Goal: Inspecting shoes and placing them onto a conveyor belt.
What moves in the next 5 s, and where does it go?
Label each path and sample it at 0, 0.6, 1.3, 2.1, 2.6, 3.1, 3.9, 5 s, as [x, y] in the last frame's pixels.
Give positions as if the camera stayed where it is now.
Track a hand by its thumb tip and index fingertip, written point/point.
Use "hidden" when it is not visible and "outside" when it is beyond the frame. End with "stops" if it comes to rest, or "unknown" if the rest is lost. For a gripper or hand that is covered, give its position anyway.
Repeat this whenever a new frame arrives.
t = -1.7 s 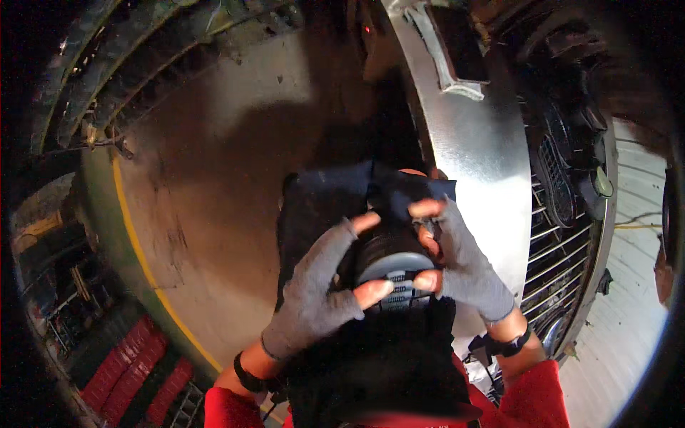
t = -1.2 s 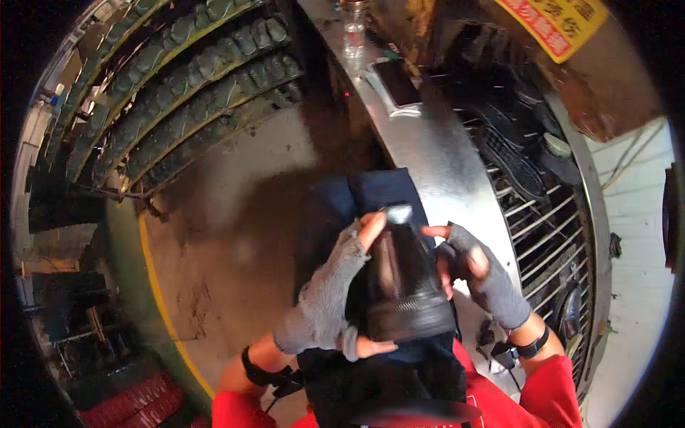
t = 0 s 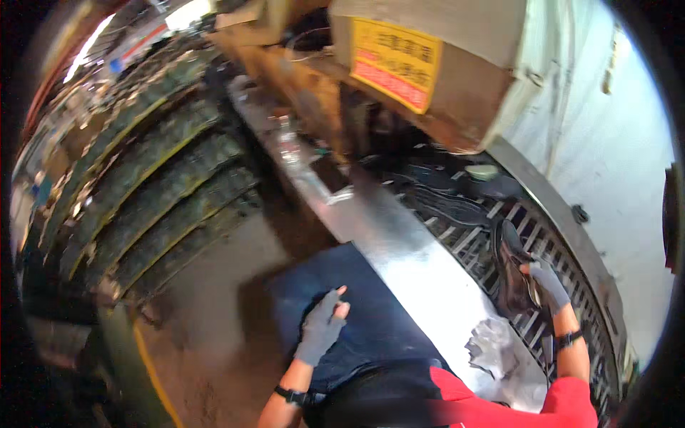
black leather shoe with sole: [512, 267] [578, 274] [578, 274] hidden hidden hidden hidden hidden
black rubber sole: [449, 207] [439, 209] [342, 316] [345, 314] [346, 312] [330, 299] [303, 275] [286, 298]
black leather shoe upper on last: [471, 181] [471, 181] [492, 188] [487, 217] [479, 265] [366, 315] [372, 303] [314, 350]
left hand: [339, 306]/[341, 291] [341, 305]/[342, 294] [346, 325]/[348, 317] [347, 321]/[348, 314] [329, 293]/[332, 275] [272, 275]/[314, 248] [268, 256]/[297, 230] [266, 361]/[245, 285]
right hand: [523, 268]/[514, 266] [458, 243]/[459, 227] [460, 182]/[461, 153] [495, 200]/[502, 206] [499, 279]/[489, 273] [394, 298]/[376, 307] [383, 280]/[356, 299] [343, 330]/[360, 341]

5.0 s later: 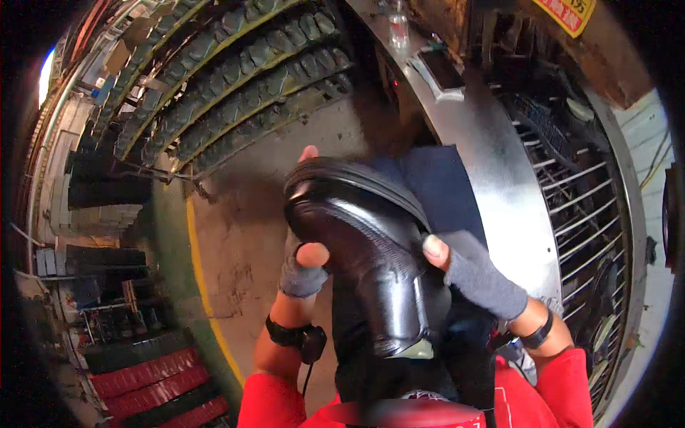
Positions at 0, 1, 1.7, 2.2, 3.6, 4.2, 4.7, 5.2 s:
black rubber sole: [369, 182] [462, 219] [432, 213] [429, 242] [414, 193] [463, 269] [576, 253] hidden
black leather shoe upper on last: [372, 255] [486, 264] [484, 248] [459, 225] [410, 168] [465, 219] [591, 263] hidden
left hand: [318, 261]/[318, 155] [486, 271]/[467, 174] [460, 262]/[414, 196] [409, 277]/[430, 254] [413, 201]/[398, 166] [466, 262]/[485, 175] [397, 247]/[409, 221] [435, 226]/[440, 211]
right hand: [424, 245]/[434, 265] [478, 259]/[469, 183] [523, 251]/[499, 234] [454, 222]/[453, 184] [427, 178]/[433, 169] [516, 184]/[483, 191] [598, 273]/[598, 272] [557, 193]/[562, 179]

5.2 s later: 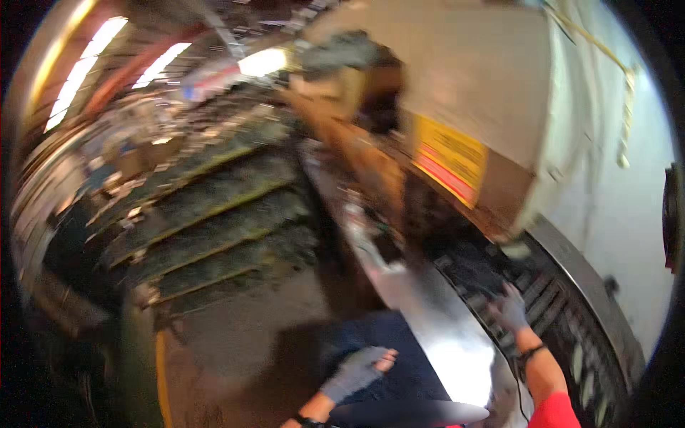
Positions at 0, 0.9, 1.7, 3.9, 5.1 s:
black rubber sole: [476, 280] [395, 368] [391, 372] [360, 337] [341, 343]
black leather shoe upper on last: [507, 257] [508, 253] [531, 301] [394, 376] [343, 378]
left hand: [391, 366]/[394, 355] [384, 373]/[381, 370] [378, 370]/[379, 360] [332, 309]/[362, 298] [319, 383]/[308, 326]
right hand: [492, 310]/[496, 297] [500, 266]/[501, 241] [526, 308]/[528, 301] [417, 354]/[391, 368] [372, 381]/[382, 394]

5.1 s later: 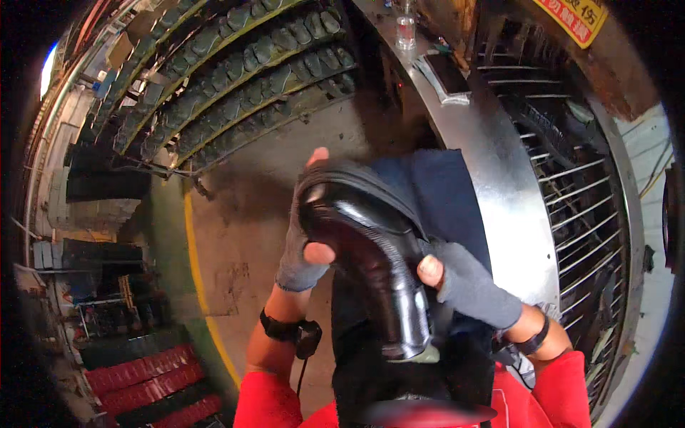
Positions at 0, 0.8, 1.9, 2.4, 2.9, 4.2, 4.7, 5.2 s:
black rubber sole: [375, 187] [449, 178] [441, 221] [445, 260] [413, 234] [444, 245] [564, 251] hidden
black leather shoe upper on last: [369, 255] [445, 266] [496, 253] [475, 247] hidden [443, 202] [581, 264] [601, 277]
left hand: [328, 265]/[328, 160] [442, 260]/[445, 173] [460, 283]/[419, 216] [418, 270]/[434, 237] [412, 210]/[395, 161] [437, 262]/[435, 159] [409, 240]/[419, 212] [418, 221]/[424, 209]
right hand: [413, 263]/[420, 280] [497, 218]/[517, 124] [526, 251]/[504, 240] [481, 225]/[460, 196] [429, 190]/[429, 173] [492, 176]/[458, 195] [594, 268]/[589, 281] [550, 181]/[557, 177]

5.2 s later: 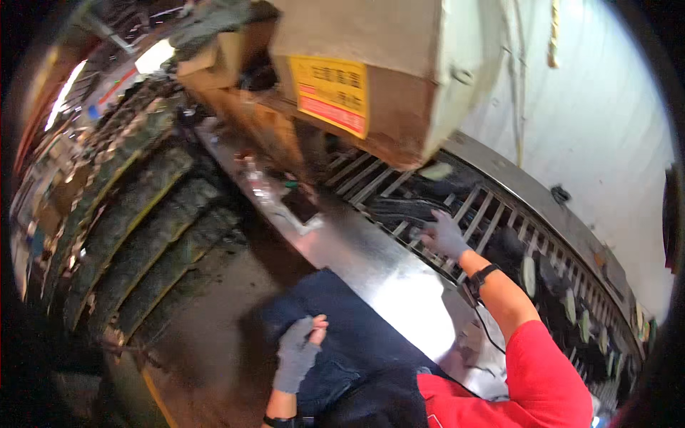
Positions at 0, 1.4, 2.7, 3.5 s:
black rubber sole: [407, 211] [357, 328] [328, 324] [300, 301]
black leather shoe upper on last: [439, 179] [459, 213] [323, 339] [312, 346]
left hand: [324, 331]/[325, 321] [345, 335]/[353, 336] [277, 309]/[311, 274] [240, 294]/[271, 267]
right hand: [424, 237]/[430, 228] [487, 253]/[475, 231] [366, 322]/[352, 340] [349, 317]/[335, 335]

